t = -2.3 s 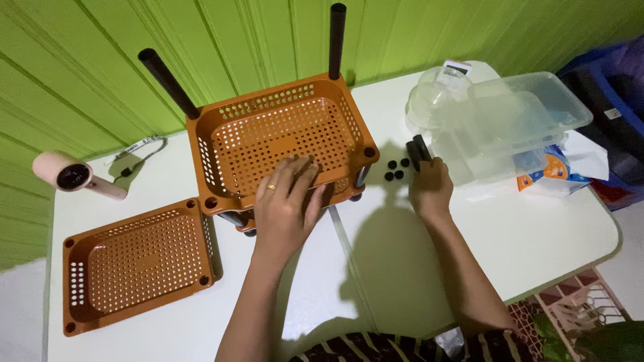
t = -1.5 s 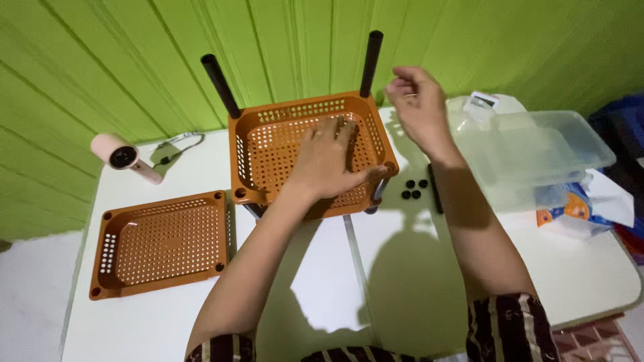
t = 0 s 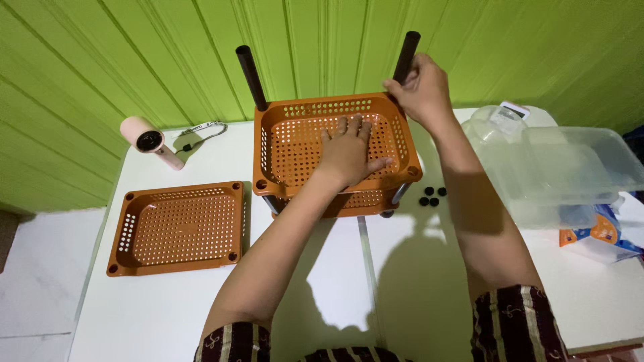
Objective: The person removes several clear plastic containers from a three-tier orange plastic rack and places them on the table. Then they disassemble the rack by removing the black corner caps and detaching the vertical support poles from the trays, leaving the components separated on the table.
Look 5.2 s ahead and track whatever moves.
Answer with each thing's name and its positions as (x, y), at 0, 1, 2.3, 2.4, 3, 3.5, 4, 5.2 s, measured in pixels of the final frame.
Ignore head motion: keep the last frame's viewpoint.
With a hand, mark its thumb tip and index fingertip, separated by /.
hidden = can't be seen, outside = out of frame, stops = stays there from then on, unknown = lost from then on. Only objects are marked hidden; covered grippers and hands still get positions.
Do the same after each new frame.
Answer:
black support pole: (404, 60) (457, 59) (451, 194) stops
black support pole: (252, 78) (252, 78) (252, 78) (252, 78) (256, 72) (260, 71) stops
left hand: (391, 163)/(367, 120) (391, 159)/(370, 118) (406, 232)/(415, 209) (368, 206)/(374, 189) (272, 125)/(261, 113) (273, 130)/(267, 113) stops
right hand: (389, 86)/(404, 79) (433, 82)/(456, 51) (486, 154)/(489, 148) (454, 142)/(455, 134) (265, 95)/(279, 79) (255, 96)/(274, 92) (254, 94)/(271, 85) (259, 95)/(271, 87)

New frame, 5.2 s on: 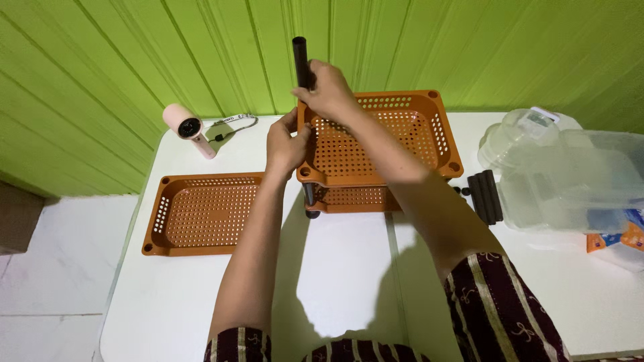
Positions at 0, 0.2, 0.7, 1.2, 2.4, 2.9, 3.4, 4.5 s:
black support pole: (303, 67) (303, 65) (309, 61) (493, 94) (468, 193) (470, 193) hidden (477, 210)
left hand: (307, 126)/(301, 109) (308, 124)/(304, 107) (308, 125)/(300, 108) (288, 129)/(277, 108) (294, 163)/(287, 148) (291, 164)/(284, 150) (290, 164)/(297, 161) (331, 186)/(334, 187)
right hand: (295, 91)/(307, 84) (294, 88)/(310, 83) (305, 77)/(304, 56) (473, 121)/(502, 82) (466, 206)/(473, 193) (469, 206)/(476, 193) (448, 164)/(456, 148) (319, 185)/(301, 171)

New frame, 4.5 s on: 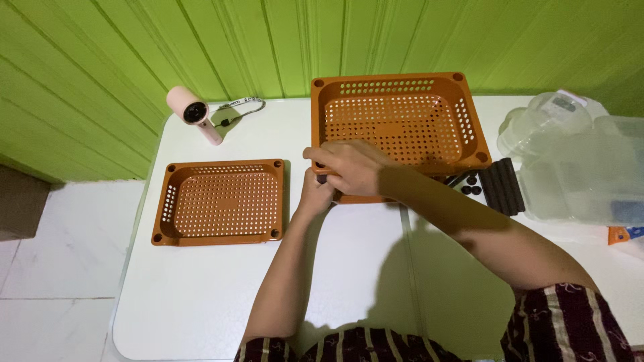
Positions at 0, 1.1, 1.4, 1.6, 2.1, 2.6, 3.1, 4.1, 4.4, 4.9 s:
orange perforated tray: (394, 125) (387, 124) (383, 121) (381, 121) (384, 121) (386, 122) (393, 120) (408, 143) (404, 133) (394, 138)
orange perforated tray with feet: (367, 198) (367, 198) (367, 198) (367, 198) (367, 198) (367, 198) (367, 198) (387, 202) (380, 201) (386, 200)
black support pole: (322, 182) (343, 194) (353, 200) stops
black support pole: (458, 180) (458, 180) (450, 169) (452, 173) (452, 171) (458, 185) stops
left hand: (341, 172)/(343, 173) (342, 171)/(306, 143) (420, 180)/(416, 149) (423, 171)/(417, 153) (427, 169)/(416, 151) (423, 174)/(418, 150) (302, 142)/(302, 133) (335, 139)/(319, 118) (321, 135)/(315, 129) (307, 138)/(300, 122)
right hand: (329, 172)/(310, 157) (484, 152)/(474, 142) (460, 154)/(448, 145) (461, 155)/(452, 146) (462, 158)/(454, 152) (497, 156)/(494, 145) (372, 102)/(379, 83) (304, 122)/(326, 120) (303, 104)/(324, 103) (351, 72)/(353, 69)

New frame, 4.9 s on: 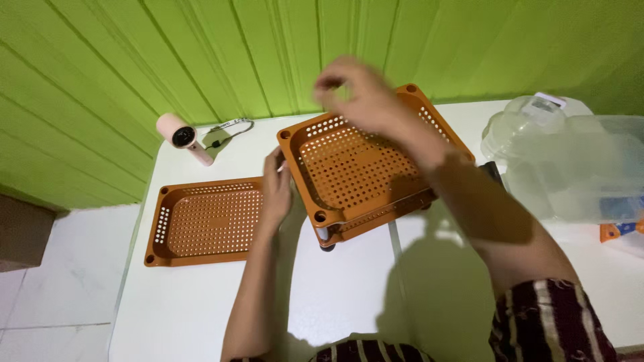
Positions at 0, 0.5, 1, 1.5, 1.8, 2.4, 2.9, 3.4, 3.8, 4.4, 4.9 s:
orange perforated tray: (370, 156) (364, 148) (365, 153) (363, 156) (360, 154) (372, 154) (344, 125) (183, 209) (207, 219) (208, 216) (211, 212)
orange perforated tray with feet: (367, 216) (368, 206) (364, 196) stops
left hand: (289, 159)/(282, 143) (291, 141)/(287, 124) (338, 115)/(330, 88) (370, 113)/(366, 110) (361, 110)/(358, 98) (296, 163)/(299, 166) (238, 145)/(248, 145) (109, 221)/(112, 214) (145, 228)/(143, 226) (147, 224)/(146, 222) (150, 221)/(145, 220)
right hand: (324, 96)/(326, 92) (419, 123)/(416, 104) (416, 122)/(412, 107) (419, 115)/(412, 104) (425, 113)/(417, 104) (453, 153)/(439, 140) (435, 147)/(428, 113) (245, 240)/(258, 186) (259, 236)/(264, 196) (256, 229)/(270, 195) (255, 227)/(271, 193)

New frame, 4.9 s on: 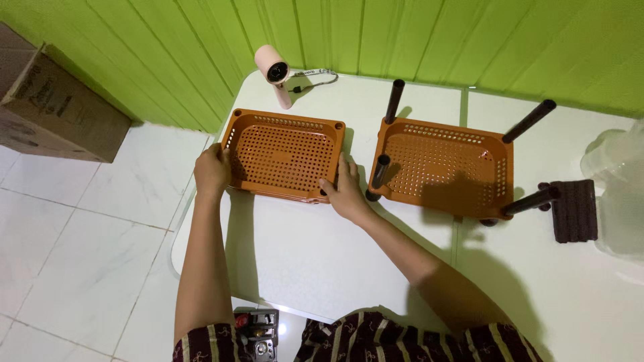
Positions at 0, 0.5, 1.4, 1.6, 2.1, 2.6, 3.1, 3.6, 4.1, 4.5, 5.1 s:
black support pole: (380, 171) (380, 171) (388, 178) (391, 173) (392, 173) (407, 176) (404, 177) outside (562, 170) (588, 178) (588, 178)
left hand: (227, 149)/(221, 147) (246, 154)/(229, 136) (395, 199)/(388, 186) (394, 197)/(389, 185) (395, 195)/(388, 187) (400, 197)/(391, 183) (402, 197)/(394, 185) (401, 196)/(393, 176) (398, 195)/(390, 176) (399, 196)/(387, 171) (499, 223)/(499, 181)
right hand: (321, 181)/(344, 153) (353, 222)/(359, 199) (374, 181)/(392, 177) (380, 181)/(397, 179) (378, 179)/(398, 171) (393, 183)/(392, 170) (391, 183)/(402, 177) outside (558, 178)/(551, 168) (601, 158)/(590, 148) (514, 214)/(524, 189)

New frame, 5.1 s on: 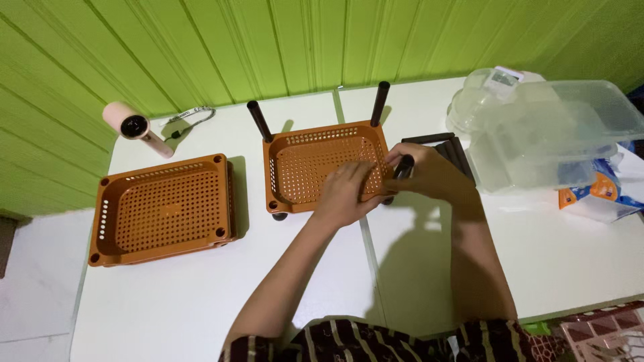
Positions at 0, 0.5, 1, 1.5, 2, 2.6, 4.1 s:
black support pole: (401, 171) (405, 170) (405, 169) (406, 171) (406, 171) (408, 172) (425, 139)
left hand: (383, 199)/(371, 161) (383, 203)/(370, 174) (384, 201)/(370, 174) (385, 203)/(370, 175) (384, 203)/(370, 175) (386, 205)/(368, 177) (386, 206)/(367, 180)
right hand: (388, 188)/(390, 162) (386, 185)/(396, 181) (388, 188)/(402, 181) (392, 189)/(394, 182) (393, 189)/(394, 179) (398, 191)/(393, 178) (417, 114)/(409, 102)

